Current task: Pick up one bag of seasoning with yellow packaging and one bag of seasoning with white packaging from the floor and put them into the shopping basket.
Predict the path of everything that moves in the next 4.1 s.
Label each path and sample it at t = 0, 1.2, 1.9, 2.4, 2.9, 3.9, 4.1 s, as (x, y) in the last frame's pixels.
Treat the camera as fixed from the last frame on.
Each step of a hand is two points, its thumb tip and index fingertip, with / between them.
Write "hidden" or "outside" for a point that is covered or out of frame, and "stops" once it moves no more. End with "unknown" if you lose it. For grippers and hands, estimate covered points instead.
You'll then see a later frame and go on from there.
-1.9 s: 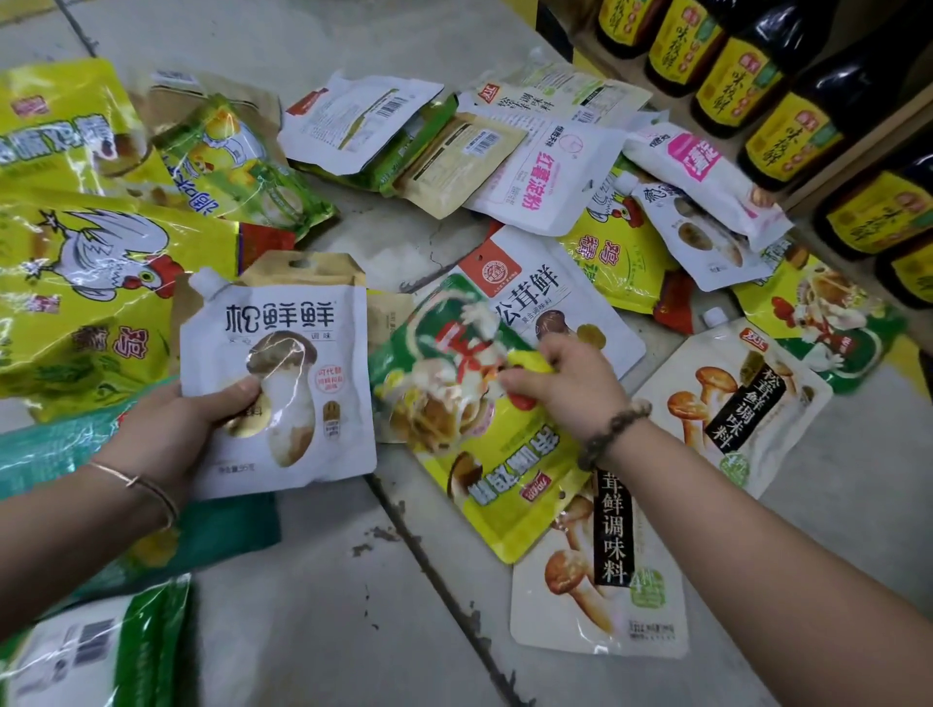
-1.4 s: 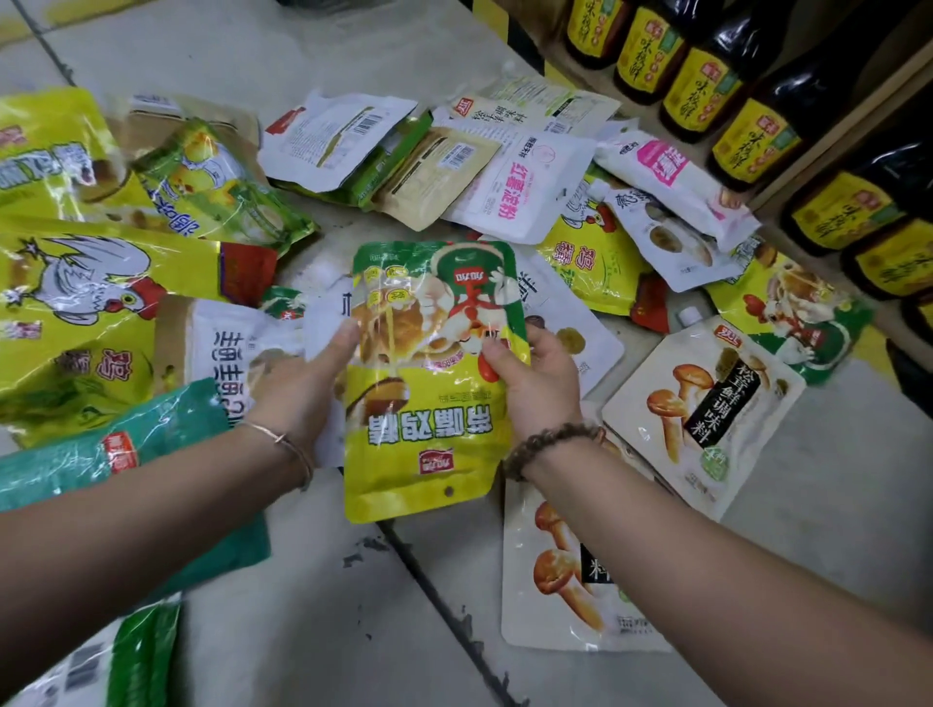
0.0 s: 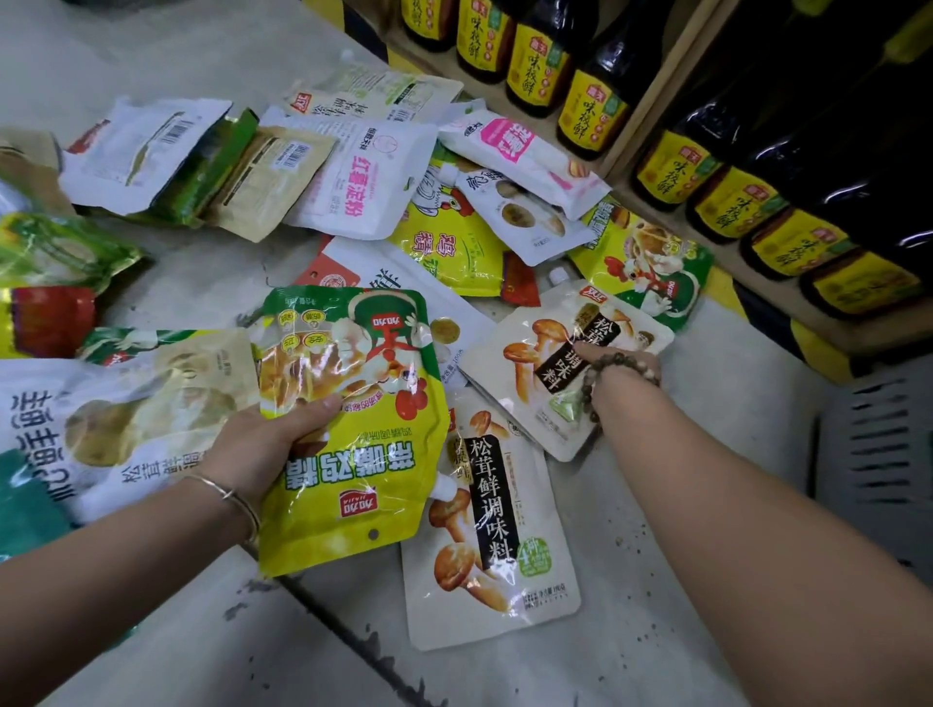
yellow and green chicken seasoning pouch: (350, 423) (437, 297) hidden outside outside outside outside
cream mushroom seasoning pouch with black label: (561, 364) (895, 286) hidden hidden outside outside outside
left hand: (341, 392)/(328, 420) (477, 262)/(408, 314) unknown
right hand: (608, 326)/(622, 352) (735, 328)/(797, 279) unknown

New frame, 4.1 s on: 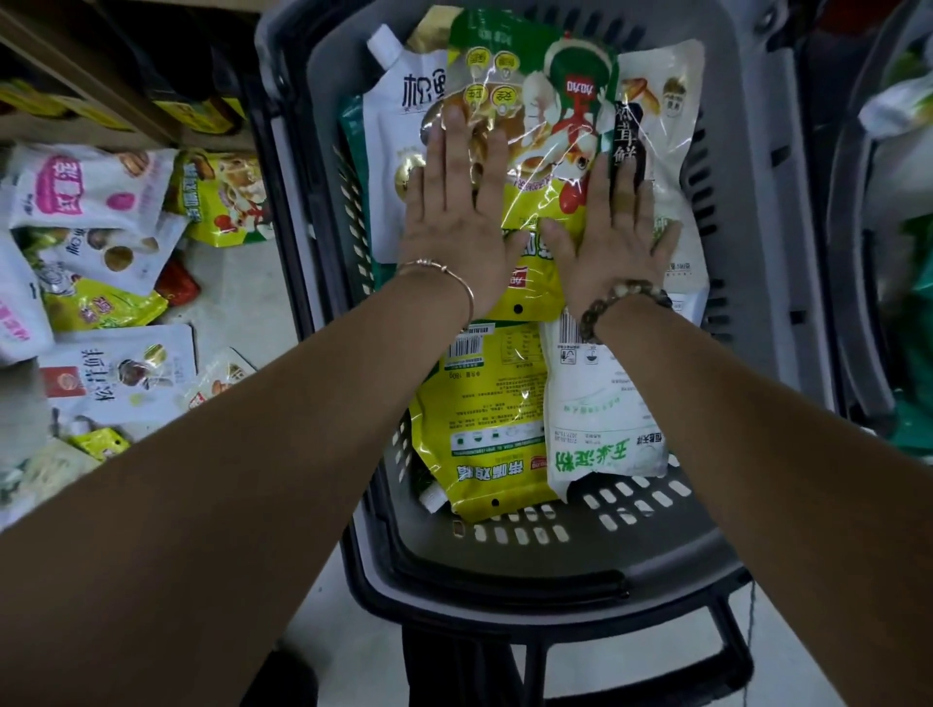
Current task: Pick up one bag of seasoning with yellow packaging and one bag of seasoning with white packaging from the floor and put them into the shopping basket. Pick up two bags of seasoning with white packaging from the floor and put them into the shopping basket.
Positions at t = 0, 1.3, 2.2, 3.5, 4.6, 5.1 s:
yellow and green chicken seasoning pouch: (528, 157) hidden hidden hidden hidden (549, 129)
cream mushroom seasoning pouch with black label: (649, 163) hidden hidden hidden hidden (661, 107)
cream mushroom seasoning pouch with black label: (219, 379) (219, 379) (219, 379) (186, 435) (172, 404) (144, 413)
white matsutake seasoning pouch with red label: (120, 376) (120, 376) (114, 379) (129, 445) hidden hidden
left hand: (521, 222)/(490, 120) outside (133, 427)/(125, 402) (112, 462)/(108, 442) unknown
right hand: (548, 215)/(603, 152) (96, 373)/(100, 321) (163, 363)/(163, 320) (210, 423)/(214, 371) (200, 352)/(203, 343) (163, 332)/(169, 337)

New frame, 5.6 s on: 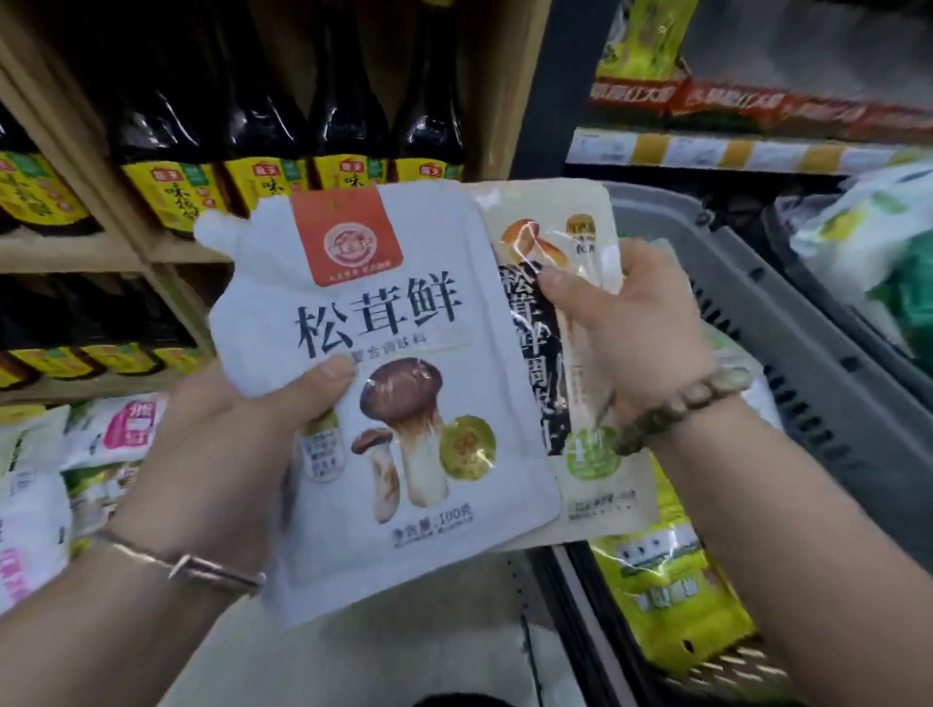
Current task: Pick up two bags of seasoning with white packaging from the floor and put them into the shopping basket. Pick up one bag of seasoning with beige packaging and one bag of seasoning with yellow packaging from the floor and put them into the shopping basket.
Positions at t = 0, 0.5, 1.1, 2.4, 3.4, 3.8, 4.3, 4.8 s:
cream mushroom seasoning pouch with black label: (551, 357) (706, 371) (704, 407) (717, 452) stops
white matsutake seasoning pouch with red label: (386, 386) (570, 337) (585, 335) (542, 353) stops
left hand: (360, 347)/(349, 326) (517, 314)/(462, 221) (606, 354)/(595, 287) (107, 488)/(74, 435) outside outside outside outside
right hand: (532, 262)/(556, 260) (694, 301)/(701, 288) (649, 320)/(633, 297) (197, 412)/(171, 341) outside outside outside outside

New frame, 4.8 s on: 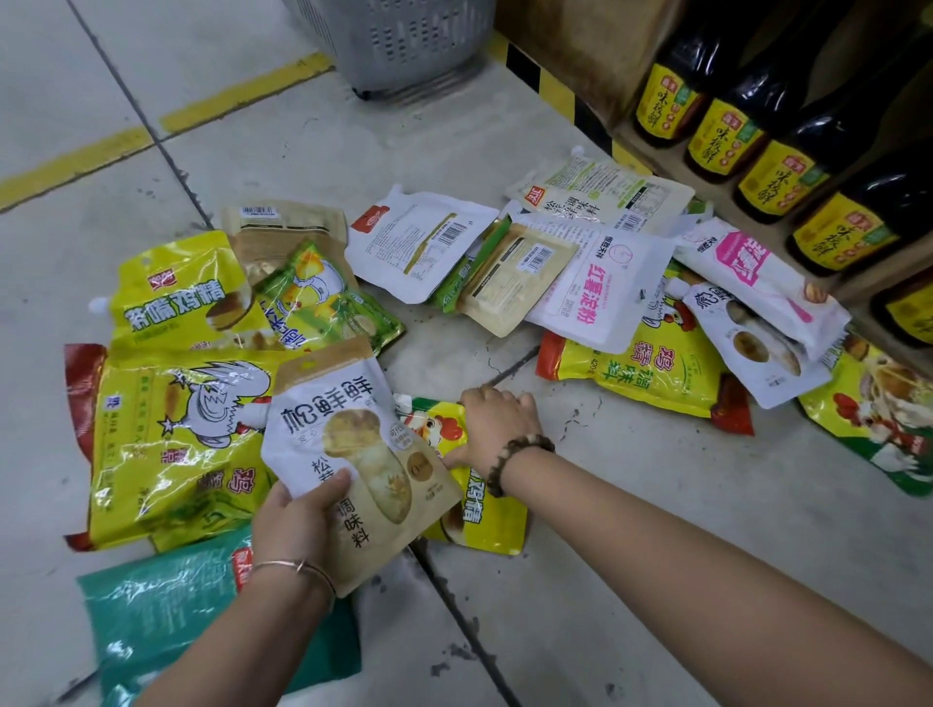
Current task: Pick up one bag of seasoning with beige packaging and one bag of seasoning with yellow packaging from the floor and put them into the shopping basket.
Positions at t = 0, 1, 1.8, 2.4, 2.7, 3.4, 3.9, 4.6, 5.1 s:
beige and white mushroom seasoning pouch: (357, 459) (532, 393) hidden hidden hidden hidden hidden hidden hidden
yellow and green chicken seasoning pouch: (464, 478) (695, 394) outside hidden hidden hidden hidden hidden hidden
left hand: (349, 471)/(334, 456) (505, 410)/(514, 385) outside unknown
right hand: (436, 451)/(463, 393) (757, 419)/(780, 342) unknown

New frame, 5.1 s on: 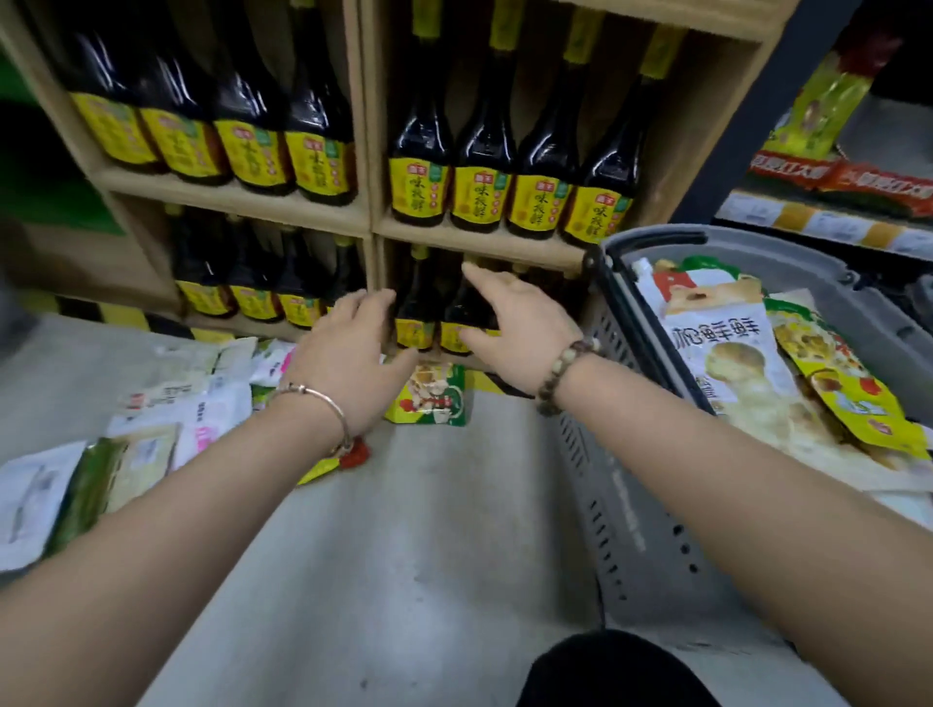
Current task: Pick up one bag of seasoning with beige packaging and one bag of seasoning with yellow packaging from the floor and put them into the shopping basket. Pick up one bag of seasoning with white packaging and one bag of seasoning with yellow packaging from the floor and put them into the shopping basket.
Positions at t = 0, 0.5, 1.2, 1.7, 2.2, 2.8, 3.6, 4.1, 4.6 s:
white mushroom seasoning pouch with gold top: (319, 411) (319, 411) (309, 407) hidden hidden hidden (259, 405) (693, 330) (771, 486)
yellow chicken seasoning bag with red edges: (329, 464) (329, 464) (329, 464) (329, 464) hidden hidden (402, 363) (848, 336) outside
left hand: (415, 344)/(390, 286) (283, 440)/(274, 405) (295, 433)/(283, 443) unknown
right hand: (460, 322)/(463, 252) (338, 403)/(331, 365) (328, 431)/(314, 435) unknown

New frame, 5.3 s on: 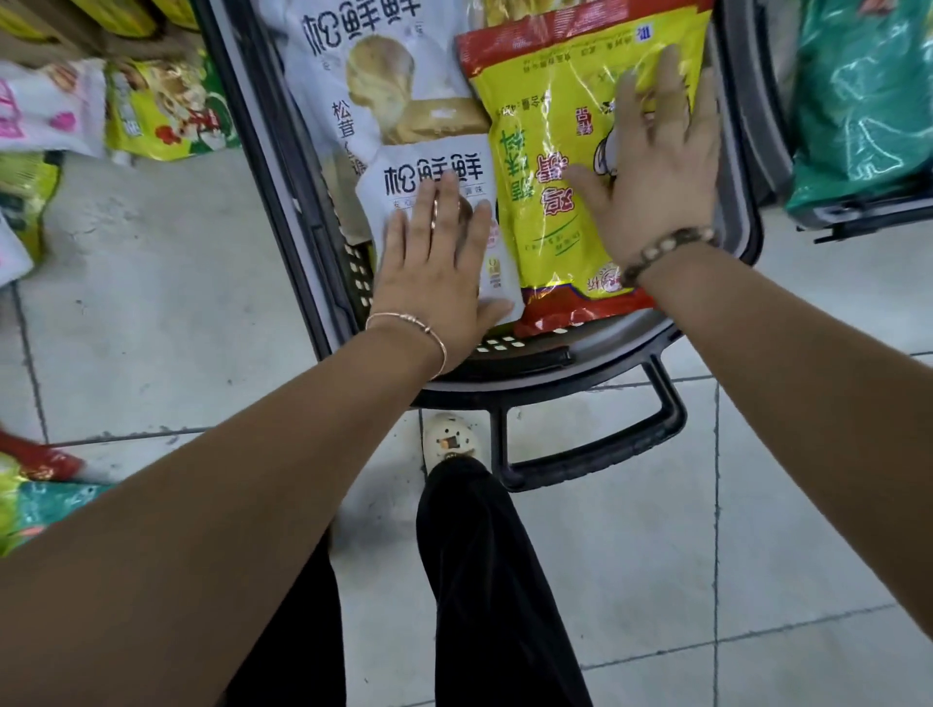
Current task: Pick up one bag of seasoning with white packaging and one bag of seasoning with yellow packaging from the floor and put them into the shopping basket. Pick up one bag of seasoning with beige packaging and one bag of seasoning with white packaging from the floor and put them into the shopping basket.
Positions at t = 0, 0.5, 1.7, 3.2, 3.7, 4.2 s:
left hand: (503, 285)/(476, 187) (469, 265)/(456, 179) outside outside outside outside
right hand: (570, 162)/(637, 65) (546, 171)/(608, 96) outside outside outside outside

